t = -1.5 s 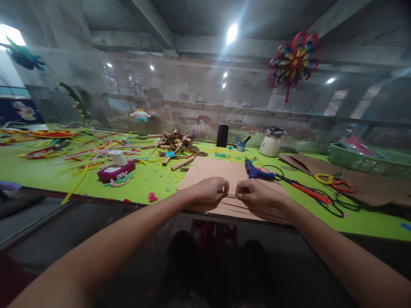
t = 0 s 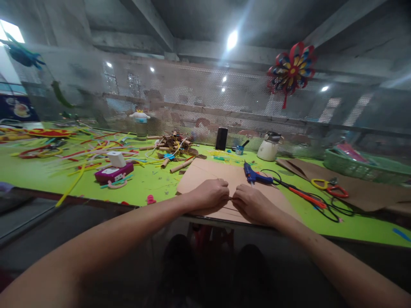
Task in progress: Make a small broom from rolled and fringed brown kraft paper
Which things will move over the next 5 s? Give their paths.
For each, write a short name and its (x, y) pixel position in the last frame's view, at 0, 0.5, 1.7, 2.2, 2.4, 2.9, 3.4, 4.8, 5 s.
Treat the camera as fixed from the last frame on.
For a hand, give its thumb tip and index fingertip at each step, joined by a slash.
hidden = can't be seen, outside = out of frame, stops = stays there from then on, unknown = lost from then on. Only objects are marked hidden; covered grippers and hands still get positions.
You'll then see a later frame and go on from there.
rolled brown kraft paper strip: (231, 198) (230, 198) (226, 197) (227, 199) (227, 199) (226, 199) (223, 199) (231, 183) (231, 183)
left hand: (228, 197)/(222, 200) (221, 198)/(225, 201) (222, 197)/(222, 198) (220, 199)/(219, 202) (217, 197)/(216, 200) (217, 200)/(214, 201) (219, 197)/(219, 199) (230, 187)/(223, 189) (229, 187)/(223, 189)
right hand: (235, 201)/(237, 205) (238, 202)/(237, 206) (233, 198)/(229, 202) (236, 200)/(233, 204) (237, 203)/(236, 206) (233, 209)/(236, 210) (232, 211)/(233, 211) (238, 179)/(241, 188) (239, 178)/(241, 187)

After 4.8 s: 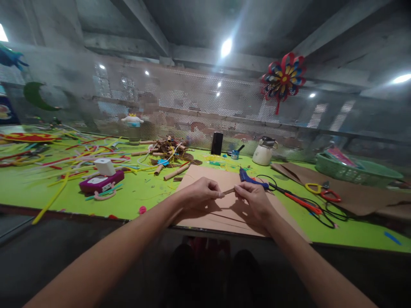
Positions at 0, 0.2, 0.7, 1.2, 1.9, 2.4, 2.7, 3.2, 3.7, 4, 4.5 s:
rolled brown kraft paper strip: (228, 192) (228, 192) (227, 193) (230, 191) (229, 198) (227, 194) (224, 188) (221, 183) stops
left hand: (227, 196)/(220, 198) (226, 196)/(220, 198) (230, 196)/(223, 201) (228, 198)/(223, 200) (230, 202)/(226, 205) (227, 196)/(226, 195) (224, 186)/(224, 186) (224, 185)/(223, 185) (224, 184)/(225, 187) (224, 186)/(225, 188) (223, 184)/(222, 186)
right hand: (236, 187)/(238, 196) (236, 187)/(239, 196) (232, 191)/(233, 194) (241, 181)/(239, 183) (236, 186)/(240, 195) (240, 180)/(235, 193) (230, 193)/(228, 208) (226, 197)/(227, 208) (226, 200)/(231, 212) (227, 200)/(231, 213) (230, 195)/(231, 207)

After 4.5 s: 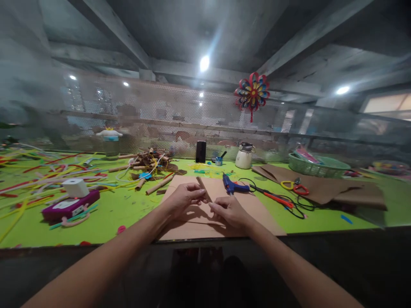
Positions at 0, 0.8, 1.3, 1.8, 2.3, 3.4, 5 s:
rolled brown kraft paper strip: (205, 191) (203, 194) (206, 196) (208, 199) (213, 201) (219, 198) (216, 189)
left hand: (206, 193)/(205, 195) (207, 196)/(204, 198) (208, 197)/(206, 200) (209, 201)/(208, 203) (211, 202)/(210, 207) (221, 202)/(216, 208) (219, 193)/(217, 198)
right hand: (213, 203)/(215, 214) (278, 186)/(279, 192) (250, 191)/(251, 195) (220, 195)/(220, 200) (217, 195)/(218, 197) (221, 193)/(220, 191) (289, 182)/(295, 184)

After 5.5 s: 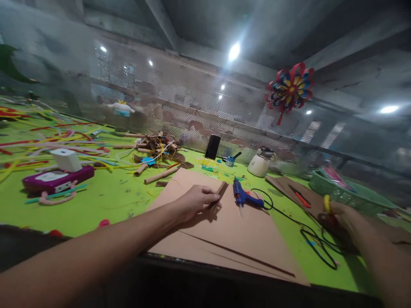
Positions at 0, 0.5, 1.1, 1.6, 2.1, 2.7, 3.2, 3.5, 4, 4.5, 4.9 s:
rolled brown kraft paper strip: (219, 193) (221, 193) (227, 203) (229, 202) (215, 187) (200, 170) (204, 169) stops
scissors with yellow and red handles: (320, 202) (335, 193) (246, 198) (247, 197) (250, 204) (229, 212) (233, 216) stops
left hand: (222, 199)/(219, 201) (225, 198)/(221, 202) (230, 207)/(230, 207) (229, 216)/(232, 207) (219, 189)/(217, 196) (205, 172)/(202, 171) (208, 174)/(207, 172) (209, 174)/(209, 172) stops

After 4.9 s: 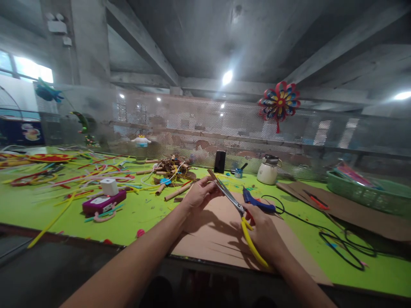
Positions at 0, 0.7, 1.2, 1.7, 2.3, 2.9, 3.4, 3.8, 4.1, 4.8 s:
rolled brown kraft paper strip: (214, 178) (214, 179) (215, 180) (215, 181) (215, 181) (215, 182) (215, 182) (218, 185) (219, 187) (222, 191)
left hand: (217, 183)/(218, 181) (218, 184)/(217, 182) (217, 185)/(217, 182) (217, 185)/(218, 181) (217, 185)/(217, 180) (217, 185)/(217, 183) (216, 185)/(217, 182) (220, 190)/(220, 186) (222, 192)/(222, 188) (217, 186)/(219, 185)

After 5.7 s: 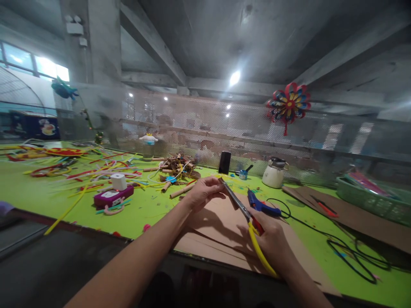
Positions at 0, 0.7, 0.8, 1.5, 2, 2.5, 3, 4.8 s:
rolled brown kraft paper strip: (229, 193) (232, 197) (231, 197) (231, 198) (227, 197) (229, 200) (230, 194) (231, 204)
scissors with yellow and red handles: (250, 221) (250, 221) (250, 221) (250, 222) (264, 211) (251, 208) (244, 209) (286, 234)
left hand: (224, 187)/(223, 188) (226, 190)/(226, 191) (226, 190)/(226, 191) (225, 191)/(223, 190) (225, 189)/(222, 189) (231, 194)/(226, 192) (232, 197)/(235, 194) (234, 201)/(233, 203)
right hand: (245, 226)/(245, 211) (243, 227)/(245, 211) (243, 227)/(245, 211) (244, 225)/(245, 212) (260, 217)/(263, 203) (240, 204)/(243, 197) (234, 204)/(237, 197) (232, 196)/(230, 203)

